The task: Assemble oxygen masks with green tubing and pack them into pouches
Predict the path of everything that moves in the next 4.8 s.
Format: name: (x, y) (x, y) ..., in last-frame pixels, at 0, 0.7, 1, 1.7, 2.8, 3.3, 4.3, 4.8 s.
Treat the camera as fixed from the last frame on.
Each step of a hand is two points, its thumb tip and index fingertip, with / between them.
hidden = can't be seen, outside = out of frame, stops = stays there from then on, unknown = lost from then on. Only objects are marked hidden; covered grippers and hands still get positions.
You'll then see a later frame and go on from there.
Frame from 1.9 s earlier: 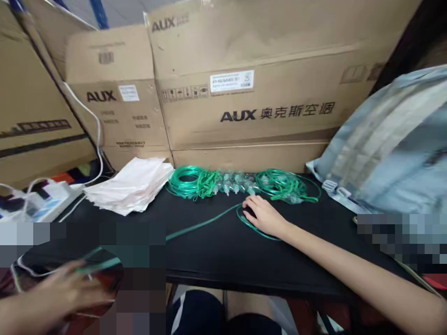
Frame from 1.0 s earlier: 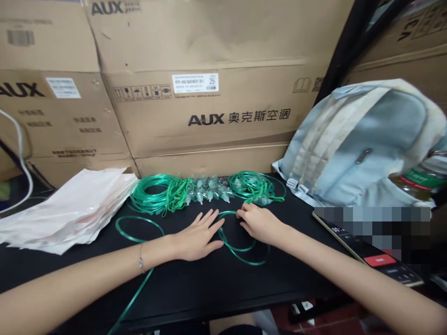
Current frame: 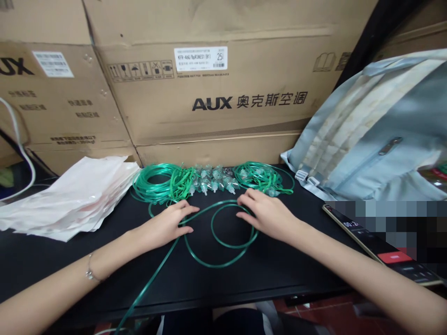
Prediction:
green oxygen tubing: (220, 233) (219, 235) (227, 235) (222, 231) (225, 226) (223, 228) (230, 252) (229, 249)
left hand: (192, 226)/(201, 209) (211, 212)/(215, 204) (200, 221)/(207, 214) (174, 249)/(191, 241) (215, 244)/(231, 231) (215, 244)/(231, 230) (208, 265)/(231, 272) (210, 270)/(232, 270)
right hand: (241, 213)/(241, 206) (220, 228)/(204, 226) (219, 220)/(213, 221) (232, 207)/(226, 207) outside outside (278, 239)/(272, 235) (247, 224)/(241, 213)

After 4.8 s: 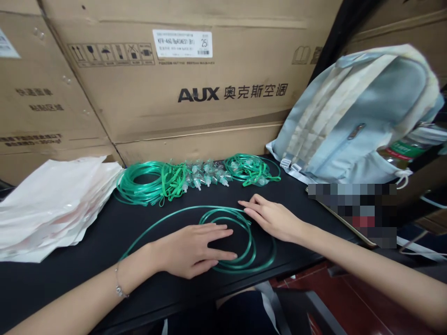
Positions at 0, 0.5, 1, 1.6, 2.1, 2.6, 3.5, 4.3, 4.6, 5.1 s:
green oxygen tubing: (230, 239) (223, 229) (225, 222) (225, 218) (229, 212) (223, 227) (130, 166) (144, 172) (148, 173) (143, 171)
green oxygen tubing: hidden hidden hidden hidden hidden hidden (245, 165) (245, 165) (244, 166) (267, 136)
left hand: (215, 263)/(236, 258) (214, 255)/(232, 247) (155, 228)/(166, 217) (223, 294)/(222, 294) (243, 247)/(233, 231) (218, 259)/(209, 253) (129, 183)/(136, 177) unknown
right hand: (245, 213)/(237, 204) (255, 261)/(234, 239) (243, 246)/(237, 242) (228, 234)/(223, 234) (241, 238)/(232, 240) (245, 245)/(237, 247) (151, 176)/(151, 174) (254, 164)/(253, 160) (254, 170)/(256, 170) (285, 123)/(282, 124)

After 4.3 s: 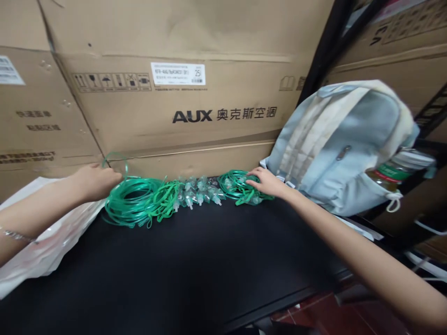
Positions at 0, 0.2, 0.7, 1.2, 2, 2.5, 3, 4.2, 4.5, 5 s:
green oxygen tubing: (239, 183) (237, 183) (259, 155) (268, 136) (245, 183) (245, 183) (245, 183) (245, 183) (245, 186) (252, 195)
clear oxygen mask: hidden hidden (252, 200) (252, 200) (252, 200) (252, 200) (252, 200) (250, 183) (219, 156) (176, 206)
green elastic strap: hidden hidden (249, 194) (249, 194) (249, 194) (249, 194) (249, 194) (250, 177) (224, 146) (177, 202)
right hand: (247, 182)/(246, 177) (247, 187)/(250, 188) (274, 144)/(272, 144) (288, 119)/(289, 120) (268, 179)/(263, 168) (144, 167)/(145, 164) (145, 193)/(132, 194) (259, 186)/(251, 183) (247, 202)/(234, 194) (240, 250)/(242, 257)

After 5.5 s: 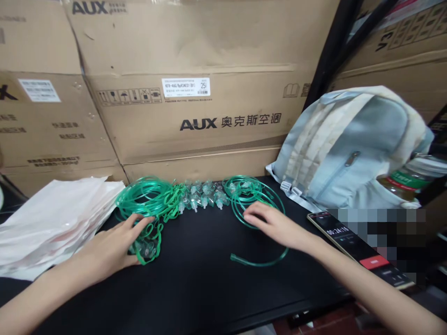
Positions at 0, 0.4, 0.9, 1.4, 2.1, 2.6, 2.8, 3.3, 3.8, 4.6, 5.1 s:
green oxygen tubing: (258, 219) (268, 222) (221, 287) (227, 273) (141, 192) stops
clear oxygen mask: (145, 246) (148, 244) (143, 243) (143, 243) (143, 243) (143, 239) (163, 239) (206, 230) (187, 225) (185, 246) (196, 245)
green elastic strap: (150, 239) (152, 237) (145, 233) (145, 233) (145, 233) (146, 233) (162, 228) (211, 224) (207, 218) (218, 226) (213, 245)
left hand: (138, 250)/(155, 219) (142, 241)/(159, 212) (212, 273)/(223, 238) (193, 245)/(200, 238) (128, 163)/(130, 168) (142, 244)/(146, 226) (166, 255)/(168, 236) (199, 239)/(208, 222) (194, 226)/(189, 213) (191, 242)/(190, 236) (197, 252)/(200, 234)
right hand: (243, 216)/(242, 219) (251, 226)/(248, 227) (252, 248)/(242, 260) (238, 236)/(230, 225) (154, 174)/(158, 171) (164, 251)/(156, 236) (172, 256)/(170, 242) (210, 223)/(209, 204) (214, 212)/(211, 210) (230, 213)/(231, 219) (209, 232)/(208, 239)

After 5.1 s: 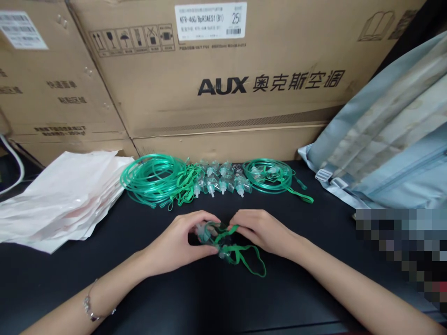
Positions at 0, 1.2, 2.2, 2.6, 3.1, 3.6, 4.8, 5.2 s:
clear oxygen mask: (215, 239) (195, 251) (175, 216) (201, 222) (205, 215) hidden (207, 224) (207, 224)
green elastic strap: (244, 253) (180, 184) (188, 194) stops
green oxygen tubing: (268, 174) (268, 174) (268, 174) (268, 174) (273, 172) (312, 214) (295, 258) (268, 244)
clear oxygen mask with green strap: (271, 173) (271, 173) (271, 173) (271, 173) (271, 173) (296, 210) (265, 235) (281, 266)
left hand: (218, 250)/(221, 228) (198, 262)/(204, 235) (166, 215)/(178, 188) (199, 219)/(209, 208) (202, 201)/(213, 204) (324, 213)/(301, 207) (279, 252)/(271, 207) (293, 298)/(314, 264)
right hand: (232, 227)/(229, 233) (191, 165)/(180, 156) (181, 223)/(171, 216) (262, 201)/(248, 199) (288, 156)/(282, 151) (314, 214)/(311, 210) (277, 215)/(276, 221) (318, 286)/(304, 259)

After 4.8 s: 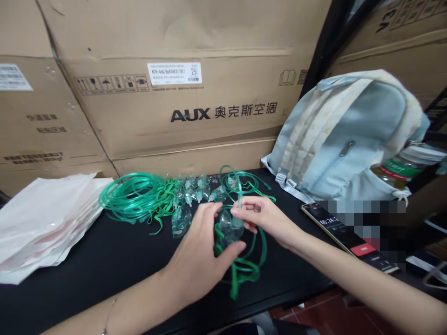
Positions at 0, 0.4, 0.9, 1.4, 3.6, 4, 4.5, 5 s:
clear oxygen mask: (181, 221) (181, 221) (181, 221) (181, 221) (181, 221) (181, 221) (171, 222) (164, 223)
green oxygen tubing: (241, 237) (219, 228) (240, 227) (238, 235) hidden (227, 234) (222, 221) (175, 206)
clear oxygen mask with green strap: (229, 229) (238, 250) (238, 272) (227, 247) (133, 237) stops
left hand: (232, 236)/(224, 202) (241, 267)/(254, 239) (247, 292)/(237, 267) (233, 252)/(225, 241) unknown
right hand: (228, 208)/(232, 214) (250, 250)/(243, 235) (236, 290)/(250, 267) (224, 257)/(241, 267) (249, 234)/(234, 242) (238, 270)/(228, 255) (238, 246)/(224, 248) (159, 216)/(156, 206)

